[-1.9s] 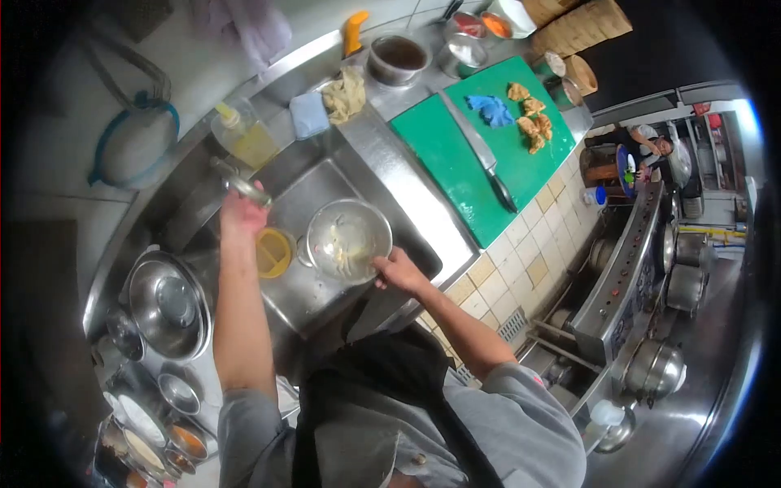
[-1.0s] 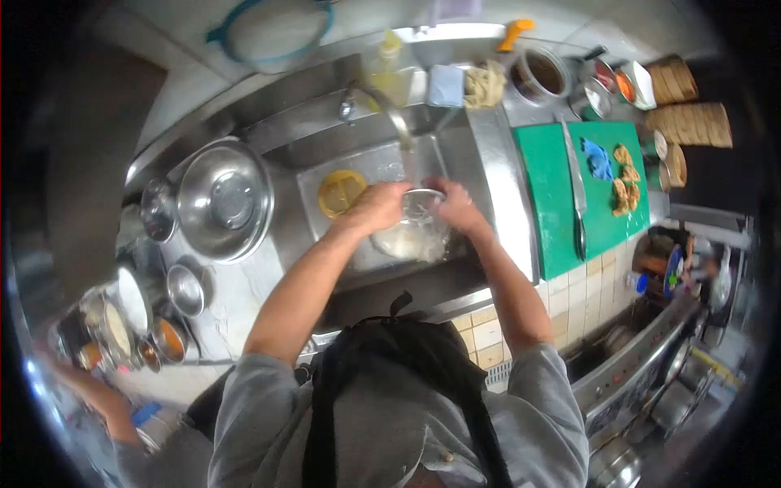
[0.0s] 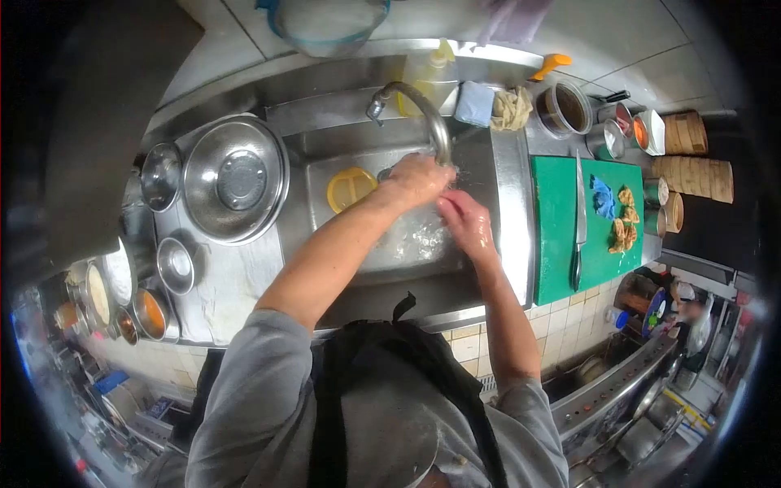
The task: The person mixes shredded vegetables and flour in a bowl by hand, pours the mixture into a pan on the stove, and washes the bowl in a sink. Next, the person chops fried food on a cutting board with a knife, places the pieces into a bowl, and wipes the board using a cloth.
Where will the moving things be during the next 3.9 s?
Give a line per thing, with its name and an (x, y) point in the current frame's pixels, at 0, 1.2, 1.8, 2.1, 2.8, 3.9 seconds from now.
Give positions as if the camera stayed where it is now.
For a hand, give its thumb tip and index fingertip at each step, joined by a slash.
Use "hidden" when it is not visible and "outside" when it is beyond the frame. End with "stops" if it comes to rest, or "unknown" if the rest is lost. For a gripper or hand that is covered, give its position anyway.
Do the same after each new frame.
small steel mixing bowl: (426, 203) (416, 241) (144, 217) (149, 206) (160, 180) (160, 180)
lavender hand towel: (516, 20) (516, 20) (516, 20) (516, 20) (516, 20) (483, 47)
left hand: (436, 186)/(440, 184) (370, 251)/(398, 228) (144, 231)/(137, 225) (146, 222)/(150, 223) (220, 263)/(213, 223) (481, 37)/(521, 27)
right hand: (438, 204)/(441, 194) (426, 268)/(430, 243) (409, 173)/(405, 159) (395, 144)/(396, 130) (396, 180)/(387, 133) unknown

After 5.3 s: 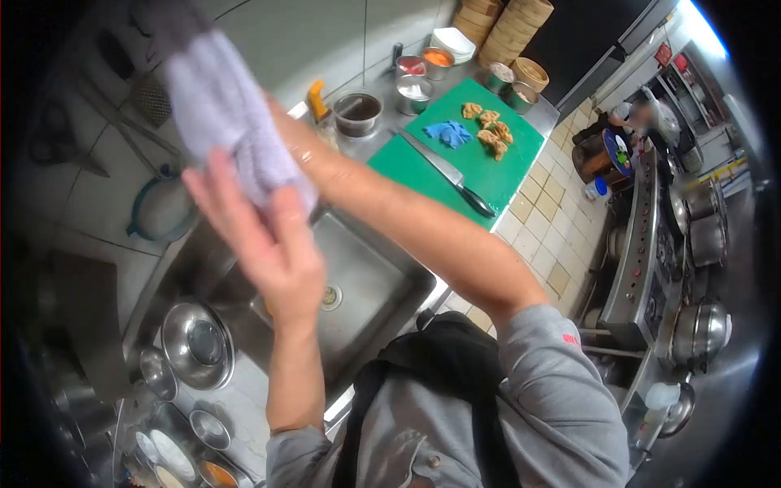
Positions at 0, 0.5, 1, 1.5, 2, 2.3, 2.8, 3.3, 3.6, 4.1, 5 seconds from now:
lavender hand towel: (232, 122) (230, 89) (216, 88) stops
crumpled blue glove: (448, 133) (448, 133) (448, 133) (470, 141) (394, 355) (416, 436) (335, 461) (253, 472) (242, 456) stops
left hand: (272, 195)/(223, 154) (313, 159)/(304, 133) (455, 157)/(437, 142) (470, 144)/(469, 132) (395, 355)/(387, 352) (416, 440)/(416, 438) (395, 466)/(406, 462) (252, 477)/outside (353, 417)/(350, 407) (474, 308)/(456, 300) (468, 188)/(470, 188)
right hand: (220, 122)/(208, 95) (415, 259)/(390, 242) (556, 246)/(549, 241) (564, 259)/(559, 255) (522, 243)/(512, 238) (501, 261)/(491, 257) (505, 307)/(495, 300) (472, 351)/(465, 340) (511, 335)/(507, 325) (546, 281)/(540, 275) (517, 189)/(505, 187)

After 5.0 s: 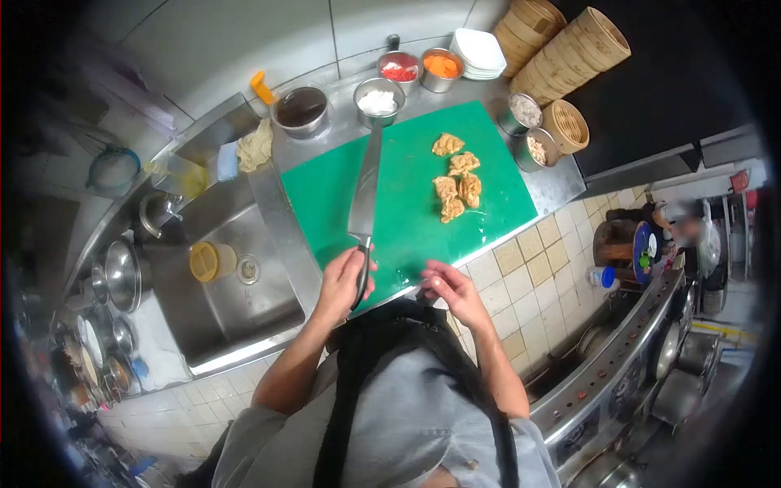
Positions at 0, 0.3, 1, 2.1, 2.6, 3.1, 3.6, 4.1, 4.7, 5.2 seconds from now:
black-handled chef's knife: (362, 213) (438, 177) (450, 170) (367, 190) (503, 192) (514, 223) (515, 206) (515, 212) (506, 207) (496, 216)
beige wiping cloth: (255, 146) (255, 146) (262, 139) (297, 196) (303, 168) stops
square white bowl: (480, 50) (480, 50) (480, 50) (480, 50) (480, 50) (482, 49) (488, 50) (491, 51) (378, 202) (359, 223)
left hand: (360, 255)/(371, 253) (426, 228)/(426, 206) (255, 155)/(249, 130) (274, 188)/(276, 178) (425, 94)/(425, 88) (473, 66)/(471, 68) (478, 57)/(479, 59) (483, 58)/(480, 57) (366, 234)/(370, 226) (370, 261)/(372, 244)
right hand: (434, 279)/(430, 265) (436, 228)/(420, 210) (458, 205)/(454, 193) (410, 221)/(395, 198) (504, 232)/(505, 218) (520, 264)/(521, 251) (526, 247)/(526, 233) (523, 251)/(523, 238) (513, 237)/(510, 238) (505, 256)/(503, 244)

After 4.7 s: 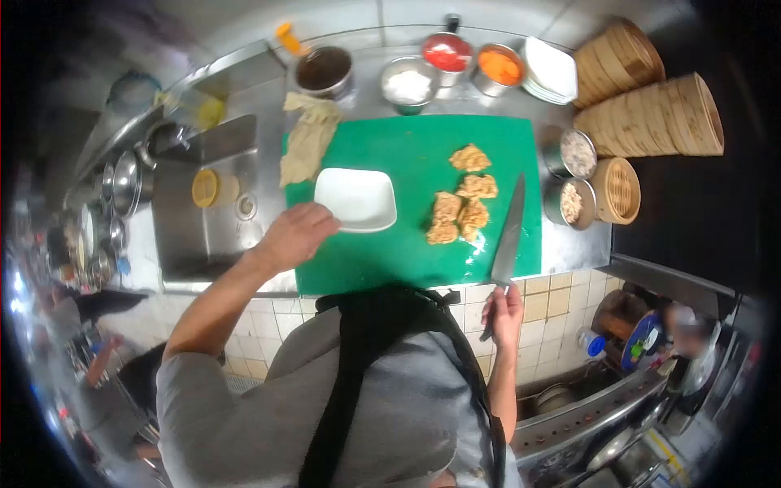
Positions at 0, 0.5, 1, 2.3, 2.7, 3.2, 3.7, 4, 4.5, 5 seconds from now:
black-handled chef's knife: (506, 253) (487, 260) (516, 275) (522, 298) (485, 269) (472, 266) (467, 264) (450, 227) (459, 256) (443, 230)
square white bowl: (356, 200) (331, 214) stops
fried chicken piece: (442, 233) (442, 233) (466, 225) (473, 219) (436, 219) stops
fried chicken piece: (472, 217) (472, 217) (472, 217) (524, 221) stops
left hand: (327, 232)/(333, 225) (325, 259)/(331, 244) (462, 236)/(459, 210) (476, 223)/(470, 197) (432, 210)/(420, 196) (428, 226)/(426, 209) stops
right hand: (499, 288)/(495, 287) (475, 307)/(481, 293) (510, 319)/(514, 303) (514, 337)/(519, 323) (494, 308)/(495, 293) (487, 308)/(490, 292) (480, 308)/(486, 302) (460, 267)/(468, 261) (471, 295)/(478, 291) (450, 263)/(458, 259)

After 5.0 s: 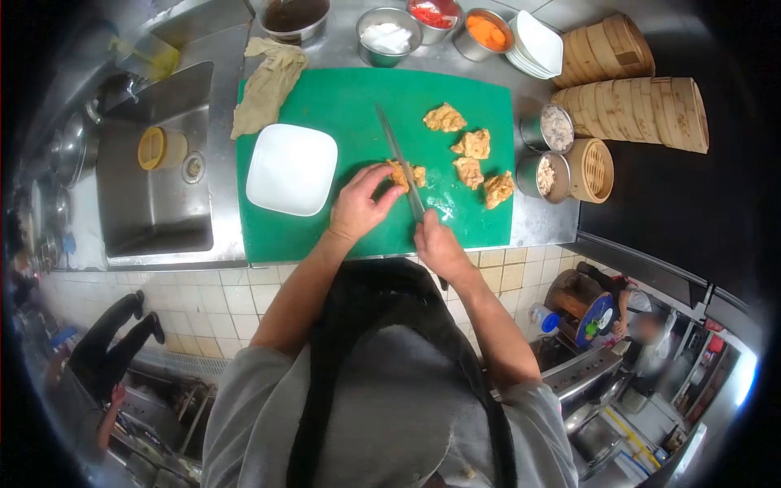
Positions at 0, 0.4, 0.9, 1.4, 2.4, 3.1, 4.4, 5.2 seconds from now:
black-handled chef's knife: (411, 192) (474, 223) (485, 243) (481, 256) (443, 223) (435, 192) (422, 203) (499, 254)
fried chicken piece: (406, 174) (420, 176) (346, 146) (290, 174) stops
fried chicken piece: (444, 118) (444, 118) (444, 118) (448, 118) (409, 163) (408, 162) (415, 161) (418, 154)
left hand: (400, 189)/(392, 168) (433, 188)/(420, 154) (349, 165)/(347, 145) (437, 137)/(437, 100) (402, 170)/(399, 151) (395, 170)/(393, 153) (392, 167)/(389, 159) (438, 173)/(425, 154)
right hand: (418, 228)/(427, 224) (468, 259)/(473, 259) (476, 280)/(478, 284) (473, 289)/(476, 292) (455, 268)/(462, 261) (448, 238)/(455, 233) (431, 240)/(439, 233) (484, 288)/(484, 290)

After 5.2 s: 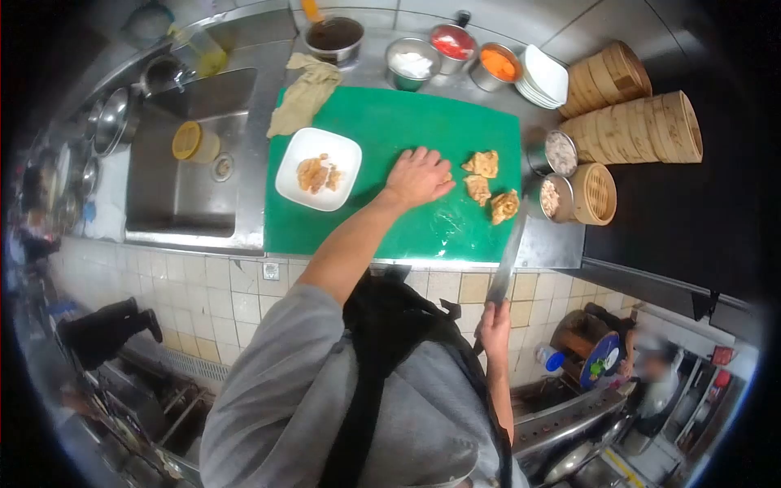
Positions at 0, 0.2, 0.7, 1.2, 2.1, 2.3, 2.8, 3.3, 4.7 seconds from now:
black-handled chef's knife: (504, 271) (505, 272) (498, 272) (475, 243) (426, 200) (438, 202) (427, 218) (462, 222) (437, 213)
fried chicken piece: (432, 168) (432, 166) (326, 166) stops
fried chicken piece: (477, 189) (477, 189) (477, 189) (420, 178) stops
left hand: (449, 187)/(438, 169) (440, 171)/(426, 158) (464, 196)/(461, 172) (404, 191)/(422, 178) (405, 186)/(402, 167) (403, 188)/(401, 168) (403, 189)/(403, 174) (405, 191)/(394, 166) (413, 196)/(403, 164)
right hand: (487, 304)/(488, 306) (490, 303)/(490, 306) (483, 304)/(483, 304) (474, 284)/(474, 282) (434, 236)/(442, 233) (449, 236)/(455, 233) (437, 259)/(444, 253) (458, 260)/(467, 258) (446, 249)/(454, 246)

